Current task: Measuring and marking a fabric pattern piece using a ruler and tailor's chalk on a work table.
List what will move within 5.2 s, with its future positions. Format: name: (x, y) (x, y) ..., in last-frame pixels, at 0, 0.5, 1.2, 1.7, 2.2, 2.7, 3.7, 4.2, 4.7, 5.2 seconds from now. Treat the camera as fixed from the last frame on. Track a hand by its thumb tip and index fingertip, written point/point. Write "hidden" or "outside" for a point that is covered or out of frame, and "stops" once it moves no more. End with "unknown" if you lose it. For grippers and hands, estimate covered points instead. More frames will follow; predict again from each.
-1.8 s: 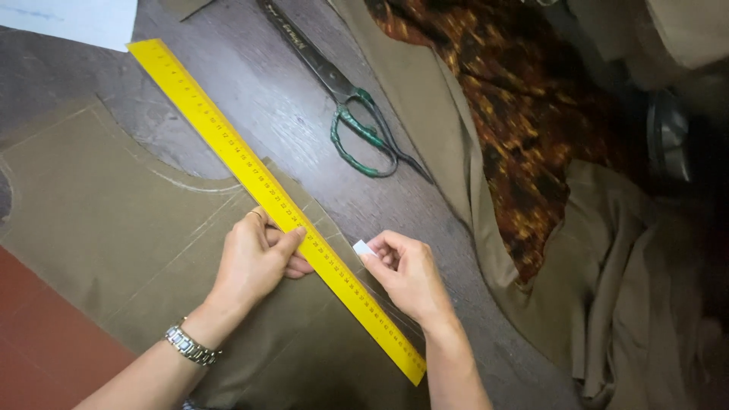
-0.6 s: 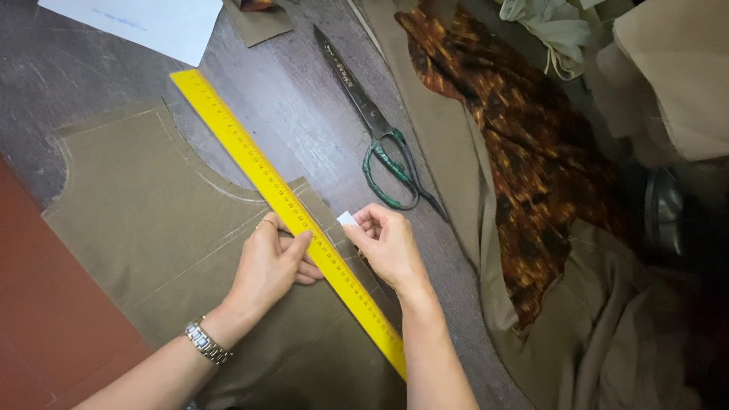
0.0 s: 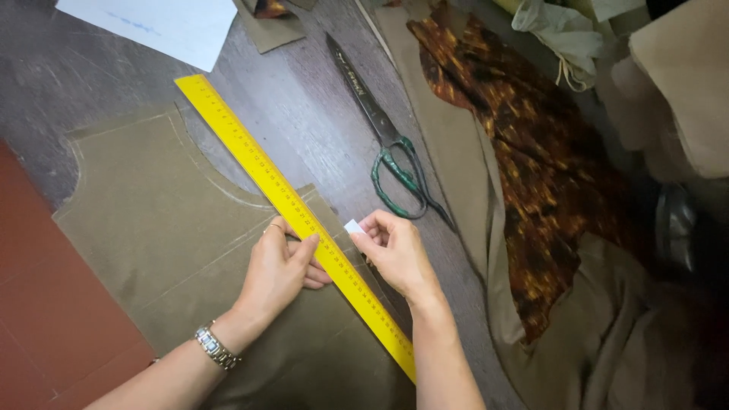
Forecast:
long yellow ruler: (303, 225) (303, 223) (292, 216) (194, 274) (404, 337) (418, 400) outside (151, 378) (153, 389) (151, 387)
white tailor's chalk: (354, 229) (350, 224) (304, 165) (356, 407) outside outside outside (398, 277) (337, 266) (335, 264)
left hand: (319, 234)/(309, 231) (319, 232)/(309, 230) (311, 236)/(305, 235) (221, 320)/(230, 320) outside outside outside outside/(149, 353) (173, 404)/(148, 373) (171, 402)/(154, 364)
right hand: (355, 236)/(356, 233) (349, 229)/(352, 229) (310, 161)/(314, 165) (360, 406)/(367, 407) outside outside outside (396, 282)/(408, 274) (340, 270)/(335, 261) (335, 270)/(333, 257)

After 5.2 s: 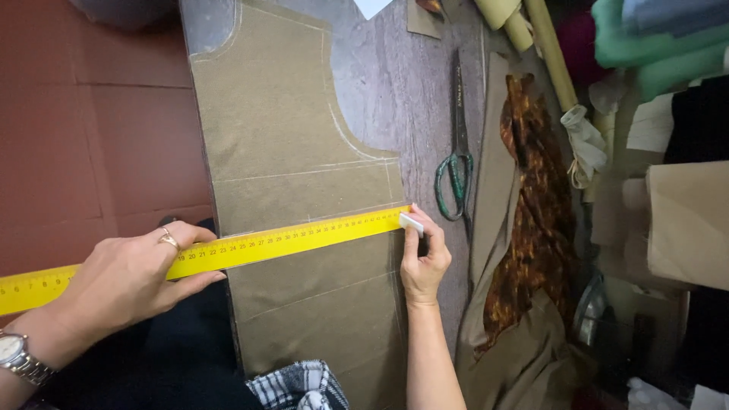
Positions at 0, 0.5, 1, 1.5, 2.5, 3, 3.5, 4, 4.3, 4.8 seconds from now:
long yellow ruler: (211, 256) (217, 255) (221, 253) (214, 256) (220, 254) (183, 266) (182, 263) (179, 262) stops
white tailor's chalk: (411, 223) (411, 221) (411, 221) (412, 221) (413, 219) (395, 142) (290, 24) (289, 33) (284, 33) (287, 65)
olive chalk-marked fabric pattern piece: (308, 260) (308, 260) (308, 260) (308, 260) (308, 260) (308, 260) (308, 260) (302, 207) (301, 213) (298, 212)
left hand: (215, 279)/(208, 238) (214, 276)/(207, 238) (216, 275)/(208, 236) (217, 278)/(209, 237) (338, 277)/(353, 252) (347, 283)/(356, 258) (341, 269)/(350, 255) (338, 267)/(347, 253) (316, 275)/(347, 258) (325, 274)/(343, 257)
right hand: (409, 227)/(411, 218) (408, 226)/(411, 216) (407, 226)/(411, 214) (409, 225)/(411, 216) (412, 224)/(413, 216) (393, 145)/(396, 150) (289, 28)/(301, 26) (288, 37)/(296, 27) (284, 36)/(300, 37) (291, 72)/(300, 66)

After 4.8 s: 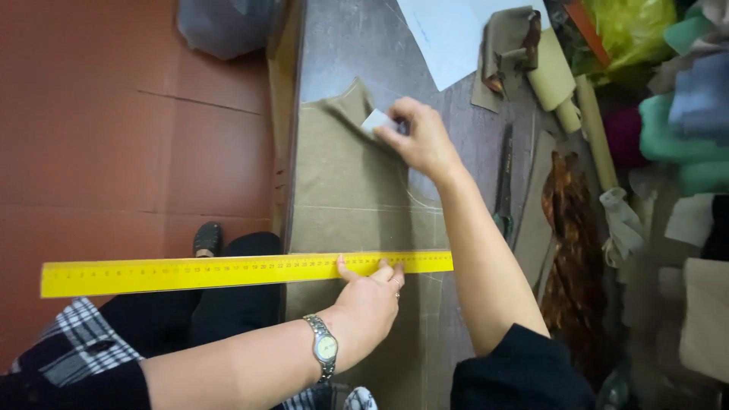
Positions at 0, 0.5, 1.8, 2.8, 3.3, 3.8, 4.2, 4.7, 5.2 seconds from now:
long yellow ruler: (251, 270) (252, 270) (244, 269) (269, 272) (276, 272) (274, 275) (283, 272) (293, 273) (285, 271)
white tailor's chalk: (379, 124) (376, 149) (340, 236) (441, 238) (458, 240) (473, 268) (470, 277) (469, 279) (467, 287)
olive chalk-marked fabric pattern piece: (359, 245) (362, 248) (362, 314) (373, 321) (373, 321) (373, 321) (363, 304) (384, 293) (388, 283)
left hand: (376, 305)/(391, 292) (366, 308)/(392, 292) (367, 290)/(381, 275) (372, 299)/(401, 272) (374, 302)/(410, 270) (383, 299)/(404, 281) (355, 224)/(348, 213) (378, 167)/(378, 111) (240, 272)/(229, 255)
right hand: (381, 129)/(389, 126) (377, 150)/(387, 149) (347, 240)/(335, 235) (447, 240)/(452, 243) (462, 245)/(470, 245) (468, 276)/(474, 278) (469, 281)/(470, 281) (465, 282)/(467, 287) (464, 292)/(464, 294)

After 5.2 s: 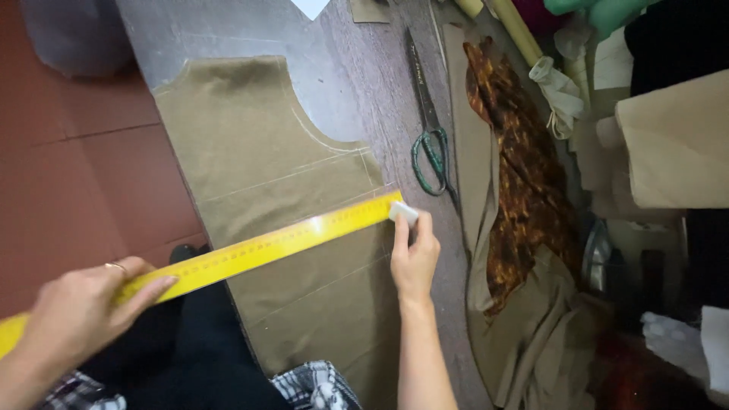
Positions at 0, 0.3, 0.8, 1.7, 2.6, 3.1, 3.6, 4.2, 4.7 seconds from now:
long yellow ruler: (207, 269) (217, 255) (221, 253) (209, 255) (224, 249) (202, 253) (165, 264) stops
white tailor's chalk: (403, 213) (404, 226) (402, 224) (400, 225) (400, 223) (382, 163) (226, 44) (305, 159) (288, 202)
olive chalk-marked fabric pattern piece: (305, 253) (305, 253) (305, 253) (305, 253) (305, 253) (305, 253) (279, 216) (303, 265) (308, 272)
left hand: (165, 288)/(150, 275) (166, 269)/(145, 259) (171, 273)/(153, 262) (167, 270)/(143, 266) (308, 275)/(327, 244) (342, 269)/(352, 243) (329, 266)/(344, 247) (339, 272)/(347, 259) (339, 268)/(345, 256)
right hand: (401, 219)/(403, 221) (401, 232)/(403, 220) (394, 231)/(399, 217) (394, 229)/(398, 216) (396, 227)/(399, 216) (381, 168)/(382, 173) (229, 48)/(250, 47) (308, 162)/(311, 161) (298, 203)/(300, 205)

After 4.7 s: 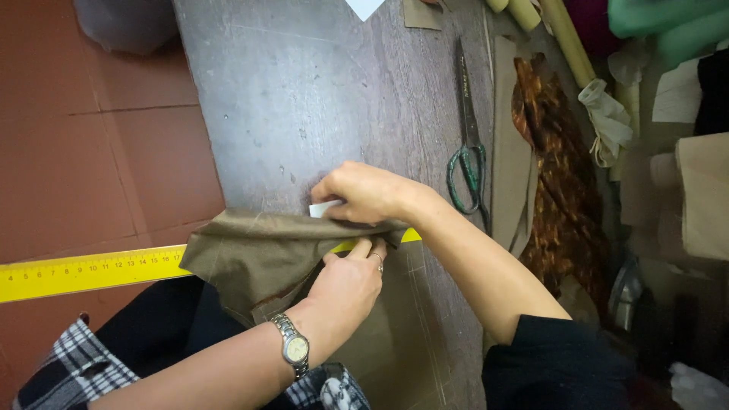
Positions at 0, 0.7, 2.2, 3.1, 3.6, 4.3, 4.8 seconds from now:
long yellow ruler: (194, 260) (216, 256) (233, 256) (209, 260) (250, 253) stops
white tailor's chalk: (323, 210) (392, 202) (446, 201) (426, 240) stops
olive chalk-marked fabric pattern piece: (336, 285) (340, 288) (337, 289) (318, 301) (345, 282) (329, 253) (325, 258)
left hand: (363, 280)/(370, 268) (362, 279)/(372, 258) (387, 266)/(395, 247) (294, 335)/(291, 316) (301, 186)/(300, 180) (289, 10)/(317, 7) (331, 217)/(362, 174)
right hand: (333, 212)/(335, 214) (399, 208)/(391, 208) (450, 209)/(456, 208) (428, 246)/(435, 252) (426, 247)/(433, 253) (420, 249)/(426, 248) (421, 249)/(427, 250)

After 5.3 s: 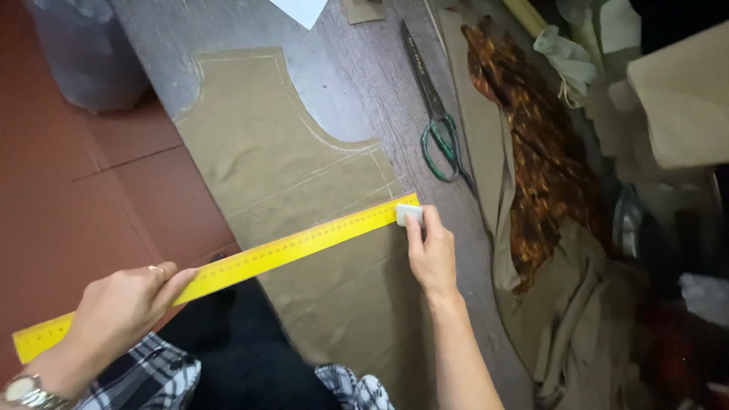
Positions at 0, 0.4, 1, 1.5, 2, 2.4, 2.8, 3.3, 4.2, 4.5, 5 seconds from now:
long yellow ruler: (222, 273) (228, 229) (298, 238) (314, 244) (316, 242) (311, 245) (309, 249) (311, 253) (470, 273) (478, 305) (481, 307)
white tailor's chalk: (409, 214) (397, 288) (433, 287) (421, 196) (394, 180) (333, 222) (342, 204) (337, 212) (478, 363) (481, 388) (482, 387)
olive chalk-marked fabric pattern piece: (319, 251) (319, 251) (319, 251) (319, 251) (322, 236) (314, 241) (301, 248) (300, 253) (315, 280) (321, 280) (395, 333)
left hand: (191, 280)/(174, 292) (212, 182)/(155, 119) (312, 237)/(303, 232) (317, 235)/(311, 239) (319, 233)/(312, 237) (305, 251)/(310, 261) (307, 250)/(317, 270) (305, 248)/(315, 267) (328, 291)/(352, 272) (350, 225)/(344, 228) outside
right hand: (407, 219)/(412, 222) (395, 293)/(390, 300) (433, 289)/(427, 294) (420, 199)/(424, 201) (393, 182)/(400, 183) (334, 228)/(330, 224) (340, 206)/(341, 204) (339, 217)/(339, 220) (481, 370)/(479, 371) (485, 392)/(479, 396) (478, 388)/(474, 390)

